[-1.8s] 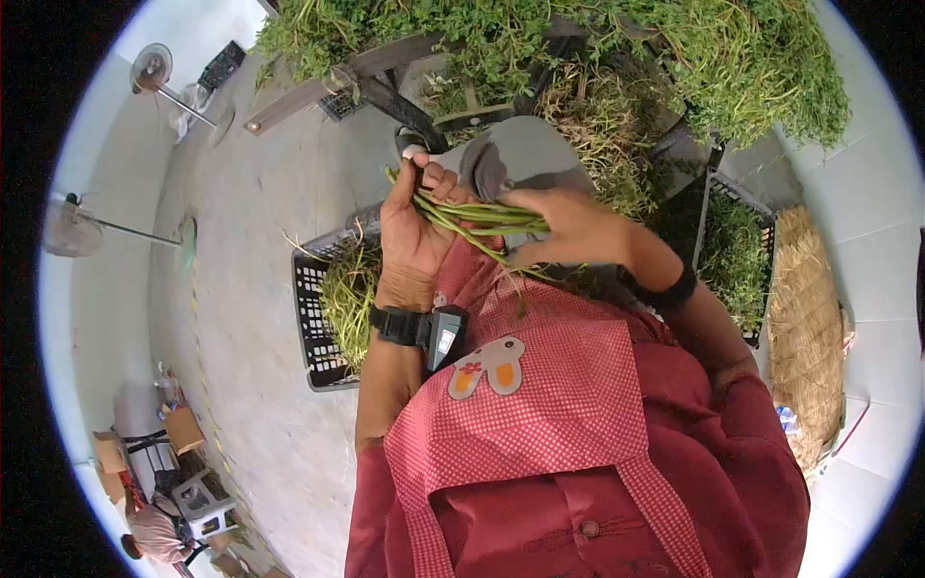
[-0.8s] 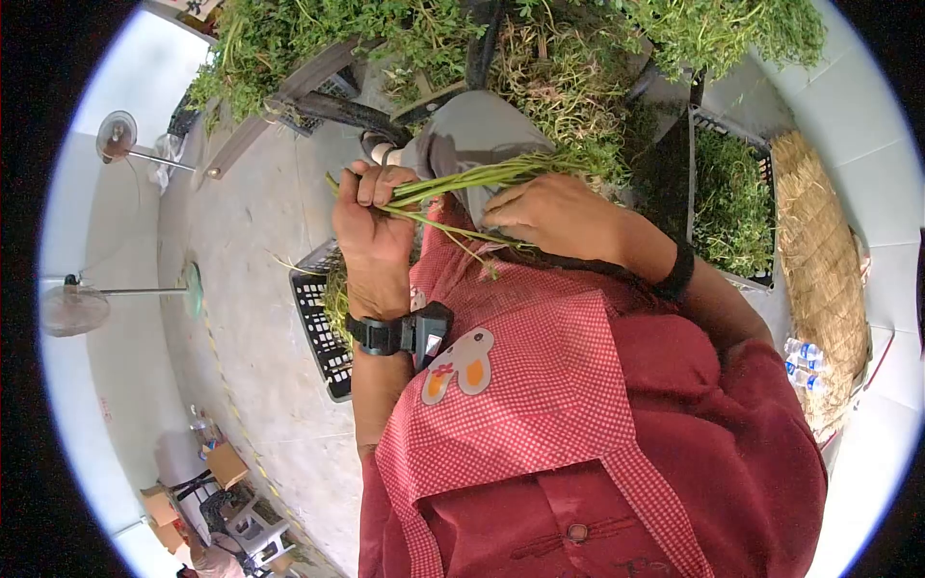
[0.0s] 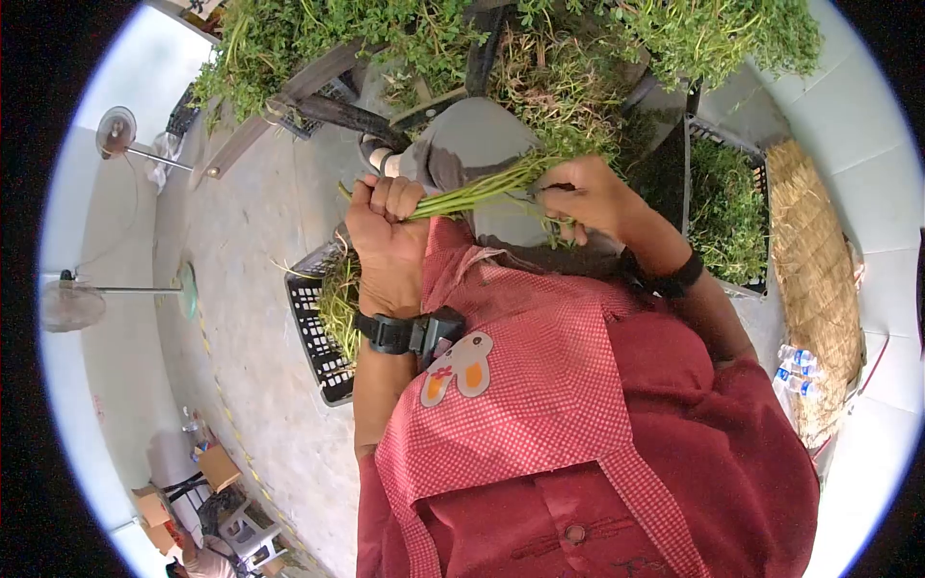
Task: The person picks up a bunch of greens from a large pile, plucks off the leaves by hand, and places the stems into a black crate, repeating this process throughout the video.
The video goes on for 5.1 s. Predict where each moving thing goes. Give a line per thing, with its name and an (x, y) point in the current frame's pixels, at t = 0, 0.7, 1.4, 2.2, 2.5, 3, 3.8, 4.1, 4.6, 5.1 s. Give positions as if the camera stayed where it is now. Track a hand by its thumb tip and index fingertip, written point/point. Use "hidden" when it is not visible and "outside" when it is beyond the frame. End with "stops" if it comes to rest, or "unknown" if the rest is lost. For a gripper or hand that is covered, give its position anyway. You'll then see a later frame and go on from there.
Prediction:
bunch of leafy green stems: (462, 197) (451, 183) (469, 200) (460, 200) (461, 210) (443, 231) (447, 212) (451, 214) (463, 223) (458, 221)
left hand: (363, 173)/(364, 194) (351, 180)/(351, 201) (368, 172)/(373, 196) (362, 181)/(367, 199) (352, 176)/(364, 188) (335, 162)/(359, 167) (363, 170)/(382, 175) (357, 167)/(375, 180) (375, 161)/(401, 181) (355, 163)/(380, 184)
right hand: (548, 204)/(544, 209) (545, 230)/(533, 214) (591, 174)/(587, 165) (523, 233)/(525, 218) (618, 137)/(603, 141) (469, 245)/(469, 215) (539, 197)/(535, 178) (530, 192)/(524, 174) (521, 172)/(531, 156) (534, 176)/(520, 162)

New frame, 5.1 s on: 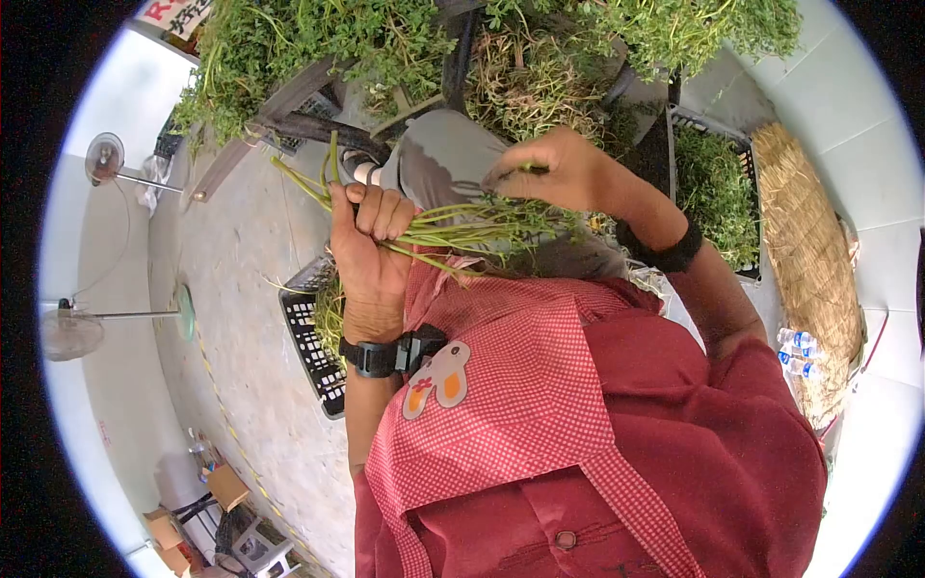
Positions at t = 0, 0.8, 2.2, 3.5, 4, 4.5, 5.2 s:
left hand: (330, 181)/(354, 200) (330, 189)/(354, 206) (333, 185)/(356, 199) (335, 181)/(362, 199) (349, 174)/(372, 200) (330, 183)/(352, 205) (326, 203)/(348, 212)
right hand: (507, 180)/(493, 166) (516, 143)/(515, 138) (508, 210)/(504, 214) (526, 193)/(515, 176) (504, 179)/(522, 173) (706, 123)/(716, 104) (503, 247)/(515, 232)

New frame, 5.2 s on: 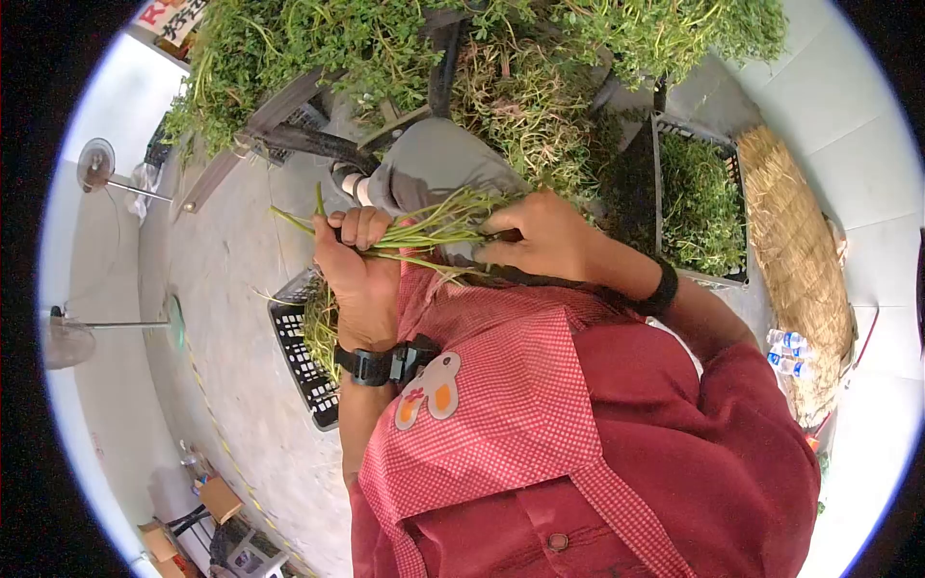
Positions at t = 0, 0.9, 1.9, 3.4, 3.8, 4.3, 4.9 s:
left hand: (314, 216)/(335, 225) (309, 211)/(326, 233) (336, 199)/(352, 230) (317, 226)/(329, 242) (315, 231)/(328, 244) (323, 222)/(333, 242) (317, 226)/(324, 252)
right hand: (489, 258)/(501, 243) (532, 172)/(520, 186) (519, 332)/(506, 319) (637, 126)/(635, 109) (492, 256)/(497, 239) (517, 237)/(518, 228) (556, 143)/(550, 158)

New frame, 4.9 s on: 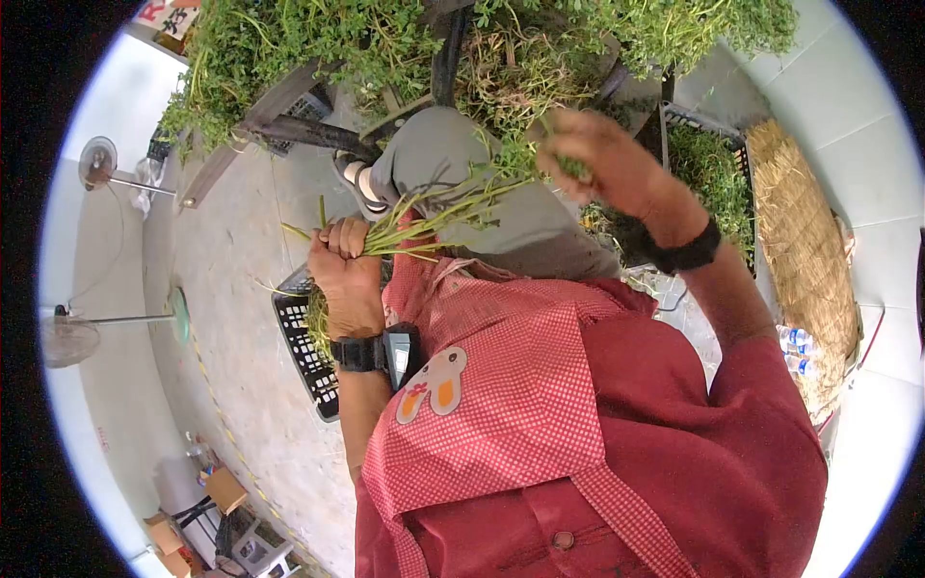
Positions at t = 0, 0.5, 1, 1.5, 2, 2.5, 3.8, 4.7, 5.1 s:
bunch of leafy green stems: (402, 237) (398, 237) (399, 238) (420, 245) (401, 249) (404, 246) (405, 247) (417, 252) (416, 249)
left hand: (316, 220)/(324, 247) (309, 225)/(320, 240) (312, 220)/(324, 234) (326, 201)/(343, 224) (301, 213)/(319, 243) (298, 207)/(320, 238) (303, 208)/(324, 238) (322, 197)/(342, 229) (315, 203)/(334, 233)
right hand: (560, 134)/(554, 149) (510, 224)/(502, 205) (489, 241)/(488, 221) (521, 206)/(530, 215) (615, 113)/(607, 123) (508, 177)/(496, 166) (529, 196)/(520, 178) (524, 147)/(525, 127) (564, 121)/(545, 110)

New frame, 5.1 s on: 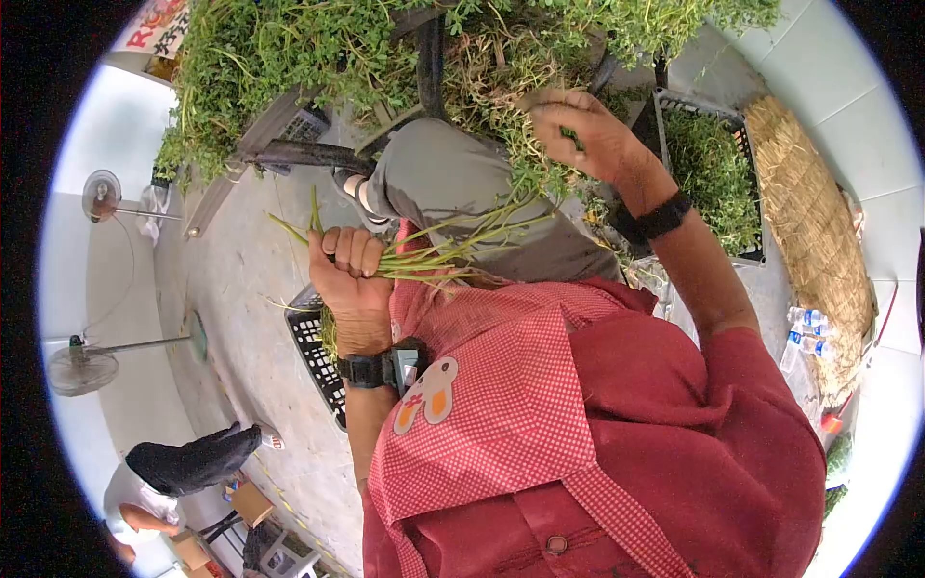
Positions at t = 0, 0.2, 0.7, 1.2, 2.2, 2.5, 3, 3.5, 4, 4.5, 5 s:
bunch of leafy green stems: (409, 263) (406, 263) (402, 265) (399, 265) (392, 274) (395, 273) (377, 272) (373, 272) (372, 275) (384, 272) (377, 266)
left hand: (309, 227)/(329, 254) (306, 228)/(326, 255) (300, 230)/(323, 258) (300, 230)/(323, 262) (287, 231)/(317, 270) (282, 232)/(314, 264) (266, 242)/(293, 275) (268, 243)/(299, 277) (266, 242)/(297, 272) (285, 238)/(311, 267) (277, 249)/(302, 275)
right hand: (543, 122)/(523, 113) (524, 184)/(506, 173) (520, 213)/(502, 198) (529, 203)/(524, 183) (469, 241)/(461, 234) (524, 147)/(529, 136) (663, 105)/(667, 86) (504, 230)/(499, 219) (520, 211)/(521, 189) (546, 129)/(558, 122) (560, 136)/(553, 129)

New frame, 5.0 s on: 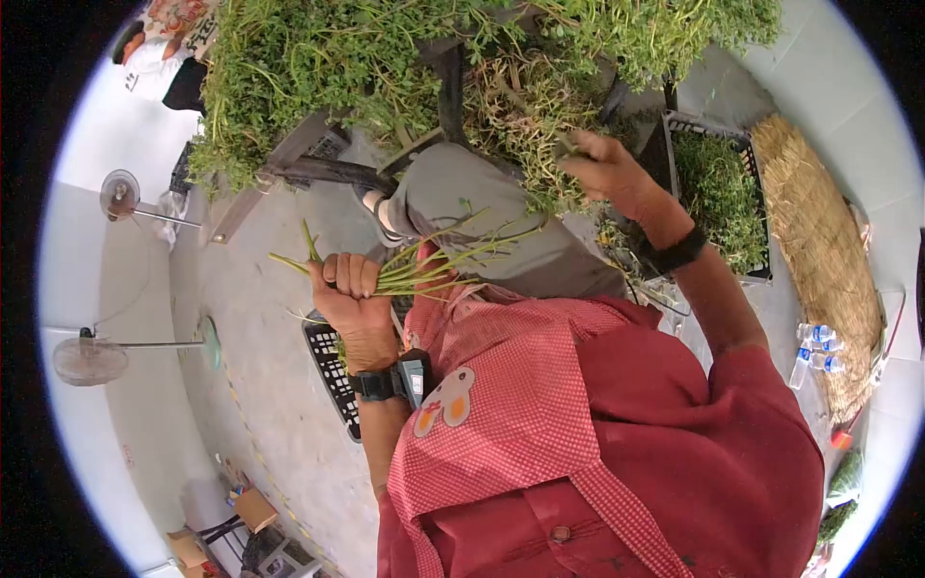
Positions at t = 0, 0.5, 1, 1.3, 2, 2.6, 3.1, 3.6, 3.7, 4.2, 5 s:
bunch of leafy green stems: (400, 279) (401, 282) (405, 280) hidden hidden (390, 279) (388, 281) (333, 308) (358, 308) (367, 279) (378, 288)
right hand: (571, 161)/(565, 155) (558, 184)/(555, 172) (501, 216)/(485, 203) (519, 200)/(513, 188) (551, 220)/(540, 200) (546, 203)/(553, 191) (548, 235)/(554, 220) (561, 147)/(563, 144) (529, 147)/(536, 143) (424, 245)/(439, 233) (442, 242)/(460, 236)

